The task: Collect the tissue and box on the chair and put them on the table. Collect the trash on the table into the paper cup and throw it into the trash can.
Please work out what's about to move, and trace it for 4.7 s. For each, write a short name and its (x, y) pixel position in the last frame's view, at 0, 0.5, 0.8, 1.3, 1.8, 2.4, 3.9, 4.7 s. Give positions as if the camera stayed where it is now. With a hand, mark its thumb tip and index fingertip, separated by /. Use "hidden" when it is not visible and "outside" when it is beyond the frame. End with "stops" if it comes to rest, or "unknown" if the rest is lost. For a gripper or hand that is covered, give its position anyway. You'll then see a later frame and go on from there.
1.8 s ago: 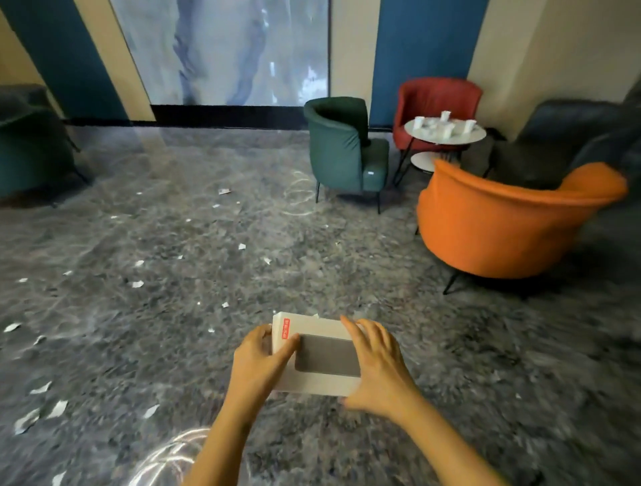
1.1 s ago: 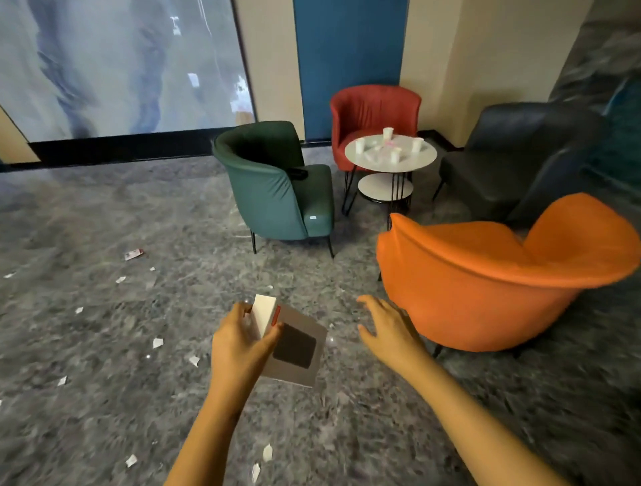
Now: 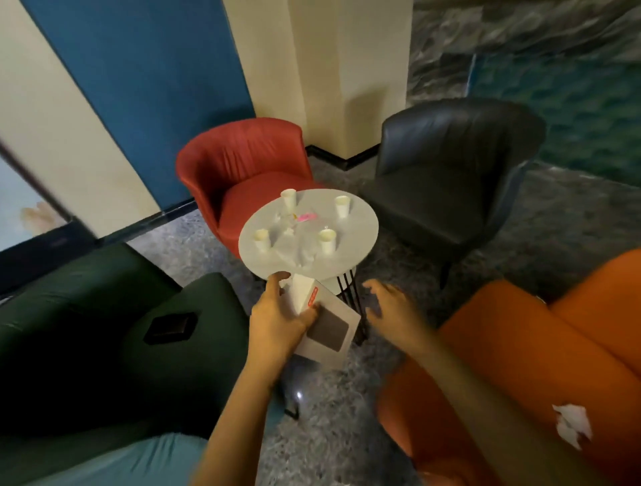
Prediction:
white product box: (322, 323) (406, 268) (463, 299) (475, 356) (475, 371) (456, 332) (232, 326) (226, 352)
crumpled white tissue: (573, 424) (573, 424) (573, 424) (573, 424) (538, 404) (480, 309) (282, 223) (271, 235)
left hand: (318, 301)/(293, 273) (415, 244)/(410, 221) (473, 280)/(481, 254) (489, 351)/(495, 328) (486, 364)/(498, 348) (462, 315)/(470, 304) (230, 295)/(225, 293) (208, 319)/(203, 318)
right hand: (366, 305)/(363, 286) (463, 290)/(476, 276) (528, 336)/(548, 330) (548, 421)/(587, 423) (541, 408)/(551, 409) (486, 314)/(484, 309) (282, 229)/(280, 224) (274, 240)/(269, 234)

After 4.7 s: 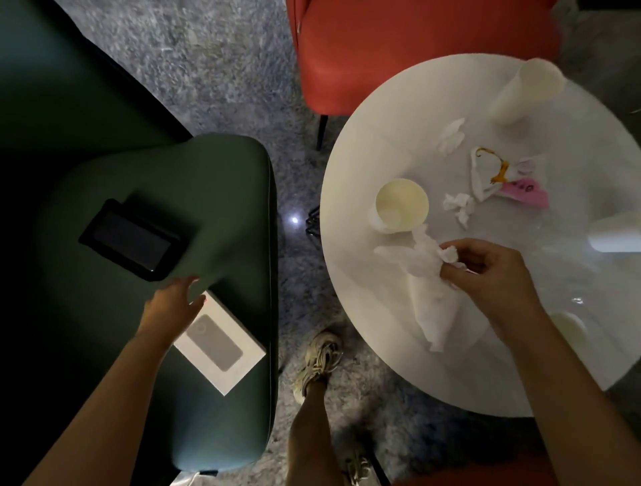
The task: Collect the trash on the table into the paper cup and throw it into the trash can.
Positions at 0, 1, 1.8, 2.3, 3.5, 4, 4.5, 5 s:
white product box: (218, 343) (198, 340) stops
crumpled white tissue: (437, 251) (421, 213) (386, 212) (389, 214) hidden hidden hidden hidden
large white napkin: (433, 299) (433, 299) (433, 299) (456, 242) (410, 187) (419, 183) (409, 177) (413, 183)
white paper cup: (400, 206) (429, 215) (401, 212) (404, 214) (408, 198) (415, 192) (408, 183) (411, 188)
left hand: (202, 298)/(196, 278) (455, 240)/(430, 174) (428, 226)/(391, 173) (427, 233)/(395, 174) (432, 219)/(406, 145) (423, 211)/(416, 143) (432, 211)/(417, 136) (431, 212)/(402, 150)
right hand: (432, 268)/(434, 248) (442, 214)/(434, 195) (430, 304)/(432, 251) (462, 254)/(458, 226) (410, 189)/(413, 177) (406, 179)/(398, 189) (406, 152)/(401, 176) (451, 147)/(441, 143)

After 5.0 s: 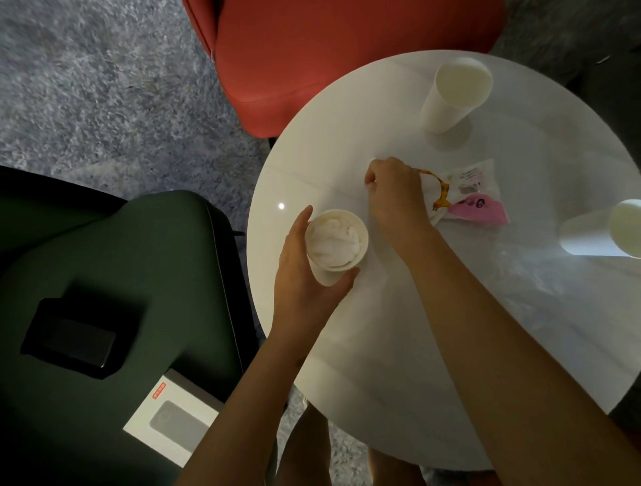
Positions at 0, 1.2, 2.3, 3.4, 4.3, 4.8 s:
large white napkin: (335, 243) (407, 265) (407, 265) hidden hidden hidden
clear plastic film: (521, 296) (521, 296) (535, 280) (386, 255) (408, 259) (580, 198)
white paper cup: (335, 246) (395, 260) (395, 260) (395, 260) (415, 261) (606, 203)
white paper cup: (604, 229) (604, 229) (604, 229) (604, 229) (617, 229) (548, 226)
left hand: (363, 269)/(315, 207) (446, 301)/(396, 253) (553, 294)/(549, 276) (386, 285)/(377, 251) (434, 278)/(414, 210) outside/(586, 127)
right hand: (382, 176)/(371, 172) (472, 321)/(483, 249) (536, 273)/(539, 264) (393, 255)/(381, 261) (572, 233)/outside (507, 244)/(610, 180)

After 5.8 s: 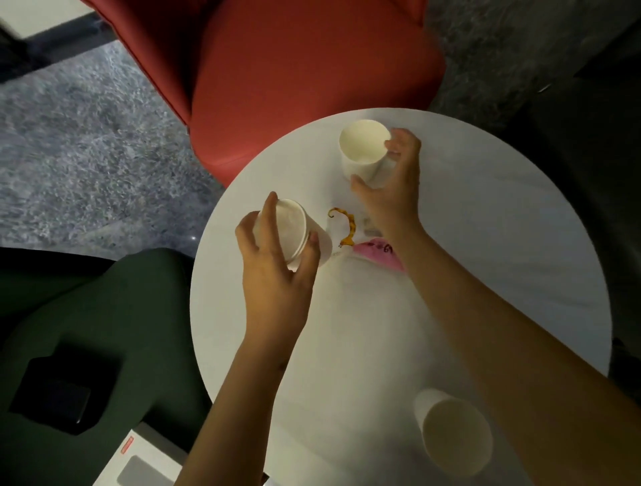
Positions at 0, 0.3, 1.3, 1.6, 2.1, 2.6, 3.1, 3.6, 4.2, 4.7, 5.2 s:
clear plastic film: (285, 229) (275, 238) (326, 294) (361, 314) (384, 344) (376, 356) (341, 343) (308, 332) (299, 328) (295, 338) (196, 414)
white paper cup: (285, 230) (276, 239) (326, 295) (358, 317) (382, 345) (378, 357) (339, 345) (305, 330) (298, 330) (295, 340) (196, 416)
white paper cup: (303, 238) (293, 245) (341, 303) (370, 327) (397, 359) (399, 373) (352, 354) (306, 336) (297, 338) (295, 349) (195, 425)
white paper cup: (363, 148) (370, 127) (358, 309) (381, 334) (401, 360) (416, 374) (358, 353) (310, 336) (299, 339) (298, 351) (203, 422)
white paper cup: (453, 432) (453, 432) (453, 432) (453, 432) (452, 444) (425, 363) (368, 358) (310, 344) (296, 348) (295, 363) (193, 441)
pink and white snack wrapper: (363, 238) (363, 238) (363, 238) (363, 238) (363, 238) (363, 238) (363, 238) (363, 238) (355, 253) (311, 289) (161, 390)
left hand: (312, 232)/(274, 191) (301, 241)/(264, 199) (371, 319)/(322, 249) (392, 338)/(358, 273) (412, 365)/(379, 301) (421, 385)/(374, 301) (375, 365)/(337, 297) (327, 342)/(306, 284) (328, 345)/(264, 285) (329, 356)/(273, 318) (233, 422)/(172, 402)
right hand: (347, 178)/(390, 134) (352, 154)/(368, 140) (316, 319)/(355, 284) (341, 353)/(380, 303) (415, 476)/(429, 388) (393, 382)/(426, 315) (334, 364)/(364, 305) (284, 343)/(306, 280) (351, 275)/(338, 236) (321, 308)/(320, 291) outside/(179, 376)

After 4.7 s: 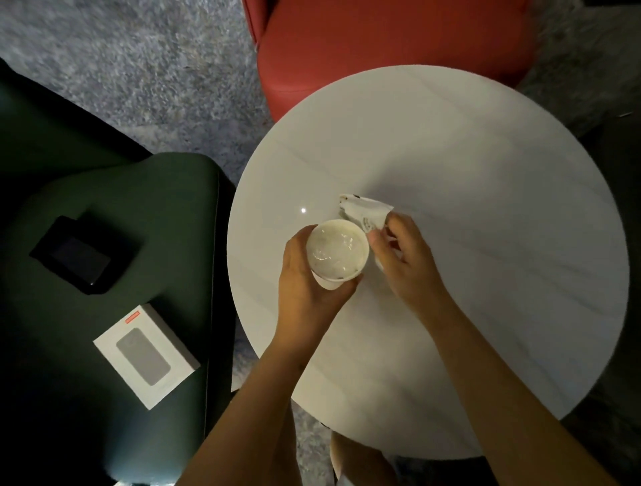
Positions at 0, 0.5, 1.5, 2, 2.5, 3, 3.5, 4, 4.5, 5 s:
clear plastic film: (337, 251) (236, 283) (8, 333) (36, 298) (40, 295) (10, 301) (26, 301) (22, 315) (35, 345) (13, 373)
white paper cup: (337, 253) (236, 284) (9, 333) (37, 299) (40, 295) (10, 302) (27, 301) (23, 316) (35, 346) (14, 374)
white paper cup: (335, 260) (237, 289) (11, 338) (40, 304) (41, 300) (12, 306) (28, 306) (24, 320) (38, 349) (17, 378)
white paper cup: (335, 265) (237, 294) (13, 341) (41, 309) (41, 305) (13, 310) (28, 311) (25, 324) (39, 352) (19, 381)
white paper cup: (333, 271) (227, 304) outside (20, 316) (22, 310) outside (5, 318) (5, 330) (22, 358) outside
pink and white snack wrapper: (365, 212) (221, 243) (81, 257) (9, 280) outside outside outside (92, 257) (112, 260) (116, 262)
black plastic tray: (77, 255) (77, 255) (77, 255) (77, 255) (83, 251) (26, 225) (26, 262) (86, 270) (107, 267) (101, 266)
left hand: (362, 276)/(322, 227) (267, 299)/(217, 266) (46, 329)/outside (65, 302)/(22, 287) (65, 296)/(20, 287) (40, 302)/outside (54, 306)/(9, 287) (51, 315)/(5, 308) (64, 344)/(17, 343) (45, 372)/outside
right hand: (368, 233)/(369, 220) (218, 336)/(231, 244) (81, 253)/(82, 245) (47, 285)/(31, 277) (111, 243)/(121, 242) (62, 242)/(53, 229) (58, 285)/(32, 269) (94, 258)/(100, 238) (115, 259)/(123, 235) (109, 266)/(125, 245)

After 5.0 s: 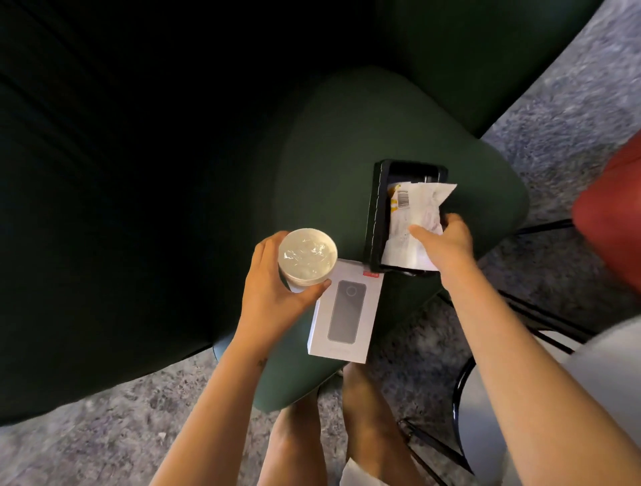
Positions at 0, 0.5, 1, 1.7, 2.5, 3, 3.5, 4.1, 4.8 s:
white product box: (347, 312) (347, 312) (324, 310) (314, 315) (332, 312) (350, 314) (331, 312) (327, 304) (209, 224)
clear plastic film: (306, 255) (303, 309) (305, 322) (295, 314) (279, 329) (273, 321) (290, 313) (272, 305) outside
white paper cup: (306, 256) (303, 310) (305, 323) (295, 316) (279, 330) (273, 322) (290, 315) (272, 307) outside
white paper cup: (306, 262) (301, 317) (303, 330) (294, 324) (281, 341) (275, 333) (290, 326) (273, 319) outside
white paper cup: (304, 267) (300, 322) (302, 335) (294, 331) (283, 349) (277, 341) (290, 334) (274, 327) outside
white paper cup: (302, 273) (299, 328) (300, 343) (294, 341) (287, 363) (282, 354) (292, 349) (278, 343) outside
pink and white snack wrapper: (416, 224) (362, 312) (361, 313) (355, 314) (366, 305) (344, 314) (350, 317) (347, 316) (244, 310)
black plastic tray: (406, 217) (355, 309) (356, 308) (350, 310) (360, 302) (344, 307) (345, 314) (339, 313) (256, 306)
left hand: (330, 284)/(294, 235) (322, 336)/(295, 292) (324, 349)/(298, 308) (315, 339)/(286, 301) (304, 352)/(268, 317) (297, 344)/(263, 309) (309, 339)/(282, 303) (295, 333)/(262, 293) outside
right hand: (411, 225)/(431, 215) (358, 313)/(376, 306) (356, 320)/(367, 301) (342, 320)/(349, 312) (360, 312)/(380, 304) (340, 309)/(378, 304) (339, 315)/(355, 310) (339, 312)/(358, 295) (248, 317)/(288, 226)

